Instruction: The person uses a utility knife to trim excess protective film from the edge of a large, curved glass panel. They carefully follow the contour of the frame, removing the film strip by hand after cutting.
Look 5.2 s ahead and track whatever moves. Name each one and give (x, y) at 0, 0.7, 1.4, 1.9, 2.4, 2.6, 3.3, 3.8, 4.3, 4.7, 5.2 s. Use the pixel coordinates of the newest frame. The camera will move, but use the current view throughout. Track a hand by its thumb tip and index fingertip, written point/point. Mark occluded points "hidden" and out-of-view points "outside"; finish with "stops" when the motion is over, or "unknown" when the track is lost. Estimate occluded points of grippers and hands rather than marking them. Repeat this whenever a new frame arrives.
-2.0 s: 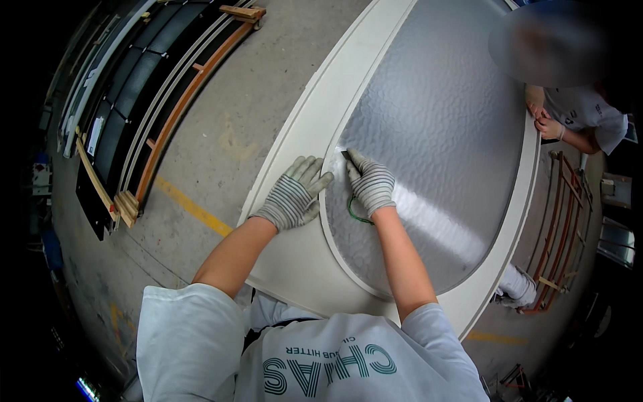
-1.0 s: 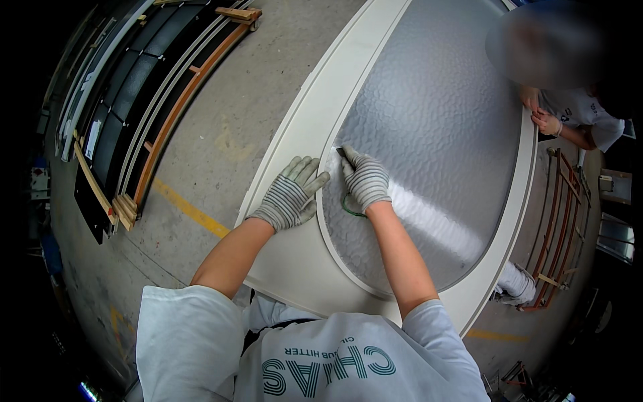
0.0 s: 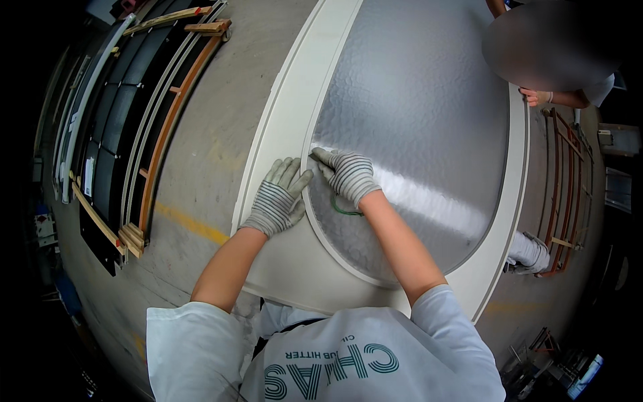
metal knife blade with green cord: (315, 158) (316, 159) (317, 169) (320, 154) (320, 148) (329, 153) (350, 139) (350, 138) (348, 137) (355, 136) (359, 135)
left hand: (296, 202)/(310, 171) (296, 203)/(311, 171) (296, 203)/(310, 171) (297, 201)/(311, 170) (298, 200)/(311, 169) (299, 200)/(311, 171) (323, 163)/(306, 138) (323, 153)/(306, 126) (322, 164)/(308, 136) (329, 179)/(310, 148) (330, 200)/(310, 162)
right hand: (324, 163)/(317, 149) (326, 164)/(317, 154) (325, 169)/(318, 160) (327, 160)/(321, 148) (325, 155)/(321, 143) (337, 162)/(333, 147) (352, 147)/(353, 133) (352, 148)/(353, 132) (350, 146)/(350, 131) (357, 146)/(357, 130) (360, 143)/(363, 127)

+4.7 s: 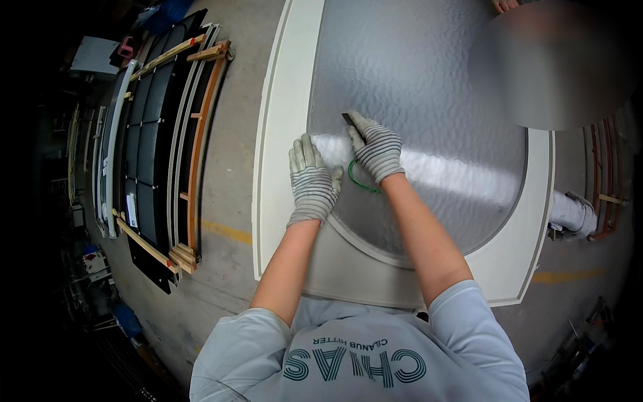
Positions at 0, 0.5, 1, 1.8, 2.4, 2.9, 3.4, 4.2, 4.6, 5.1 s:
metal knife blade with green cord: (350, 121) (354, 118) (361, 117) (368, 110) (372, 106) (334, 150) (320, 127) (318, 138) (318, 130) (344, 123)
left hand: (337, 169)/(311, 143) (343, 190)/(314, 157) (340, 145)/(311, 112) (347, 138)/(324, 102) (330, 129)/(314, 105) (312, 170)/(303, 141) (311, 170)/(303, 141) (309, 165)/(304, 138) (304, 164)/(304, 138) (318, 180)/(308, 152)
right hand: (354, 129)/(351, 114) (357, 126)/(357, 109) (361, 125)/(363, 109) (363, 120)/(372, 102) (369, 115)/(380, 96) (343, 163)/(337, 144) (325, 134)/(325, 122) (323, 141)/(318, 132) (322, 135)/(318, 126) (350, 133)/(347, 118)

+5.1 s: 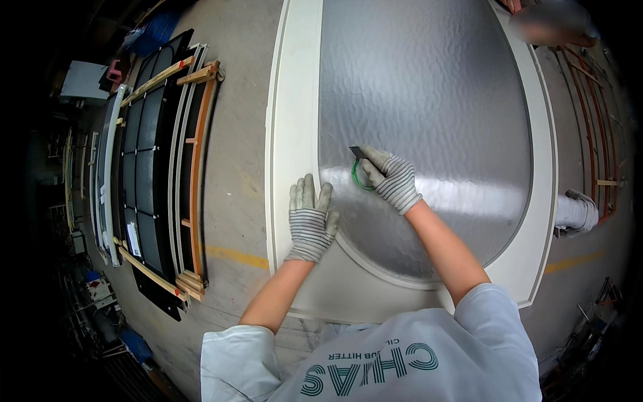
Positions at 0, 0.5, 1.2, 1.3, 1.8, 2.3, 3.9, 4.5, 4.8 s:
metal knife blade with green cord: (359, 154) (353, 154) (354, 154) (349, 156) (351, 155) (349, 160) (331, 173) stops
left hand: (335, 212)/(323, 184) (346, 192)/(320, 170) (348, 202)/(325, 176) (340, 173)/(318, 148) (346, 190)/(323, 166) (349, 229)/(326, 204) stops
right hand: (365, 164)/(361, 148) (360, 164)/(356, 150) (362, 164)/(358, 149) (356, 166)/(351, 152) (357, 164)/(355, 151) (355, 168)/(352, 155) (340, 178)/(331, 176) stops

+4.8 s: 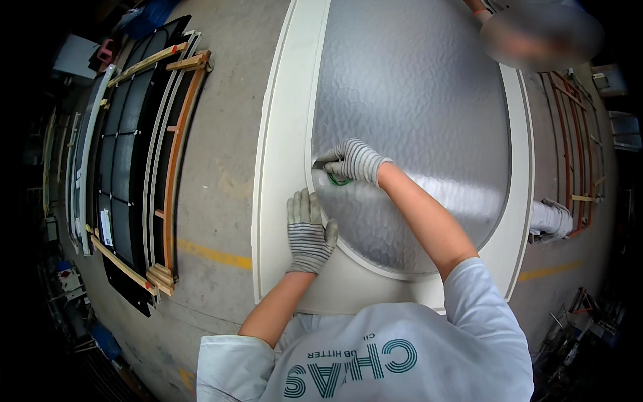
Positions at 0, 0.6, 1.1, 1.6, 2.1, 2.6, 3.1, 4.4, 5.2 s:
metal knife blade with green cord: (320, 165) (323, 170) (322, 166) (322, 165) (381, 152) (367, 155) (370, 153) (373, 162) (383, 159)
right hand: (331, 171)/(320, 166) (334, 171)/(320, 168) (333, 168)/(321, 167) (332, 167)/(326, 165) (390, 164)/(374, 148) (375, 166)/(366, 150) (373, 163)/(366, 150) (370, 165)/(373, 153) (403, 185)/(403, 199)

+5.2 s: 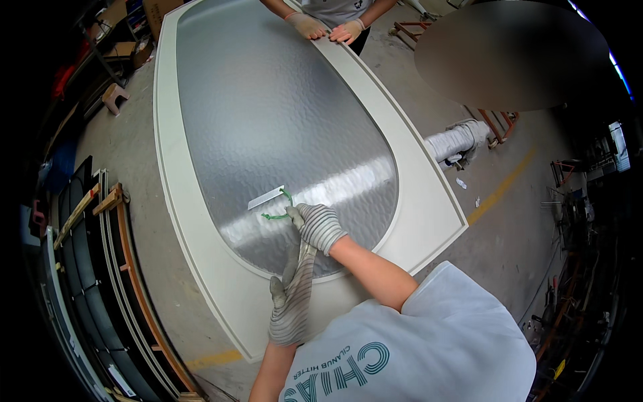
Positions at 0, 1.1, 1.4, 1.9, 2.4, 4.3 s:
grey striped work glove: (292, 296) (316, 197) stops
left hand: (276, 277)/(305, 253) outside/(162, 391) outside/(148, 400) outside unknown
right hand: (292, 206)/(305, 216) (333, 180)/(337, 184) (334, 179)/(338, 183) (334, 179)/(338, 178) (335, 179)/(339, 178) (334, 181)/(340, 184)

